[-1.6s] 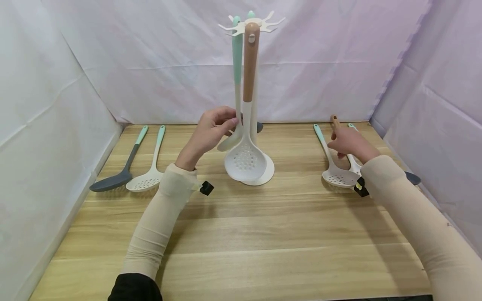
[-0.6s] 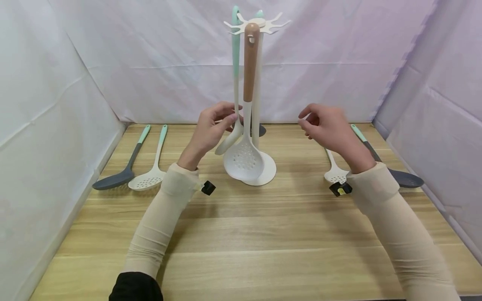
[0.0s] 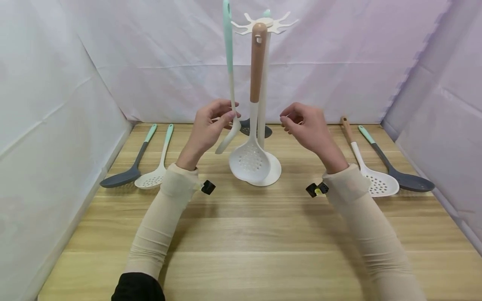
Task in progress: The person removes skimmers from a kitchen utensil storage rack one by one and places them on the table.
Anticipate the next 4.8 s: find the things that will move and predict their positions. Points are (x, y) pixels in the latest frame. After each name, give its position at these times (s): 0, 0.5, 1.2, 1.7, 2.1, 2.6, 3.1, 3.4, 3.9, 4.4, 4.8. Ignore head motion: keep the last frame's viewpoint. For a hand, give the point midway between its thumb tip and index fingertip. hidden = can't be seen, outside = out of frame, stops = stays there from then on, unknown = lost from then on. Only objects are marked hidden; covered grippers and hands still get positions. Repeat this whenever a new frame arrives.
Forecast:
white skimmer with mint handle: (231, 85) (217, 83) (196, 97) (196, 122) (194, 133) (193, 143) (190, 146) (190, 149) stops
left hand: (236, 108) (225, 105) (203, 118) (198, 136) (194, 143) (191, 154) (189, 157) (189, 159) (190, 161) (187, 148) (200, 125)
right hand: (281, 117) (279, 120) (266, 129) (260, 135) (256, 139) (256, 139) (258, 138) (257, 139) stops

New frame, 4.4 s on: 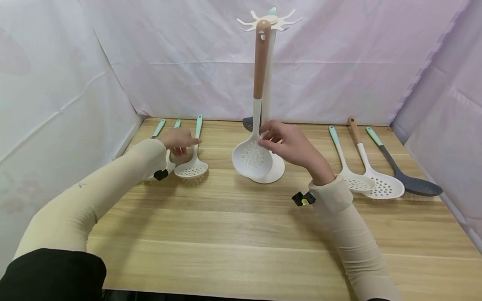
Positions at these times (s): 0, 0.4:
left hand: (193, 143) (206, 121)

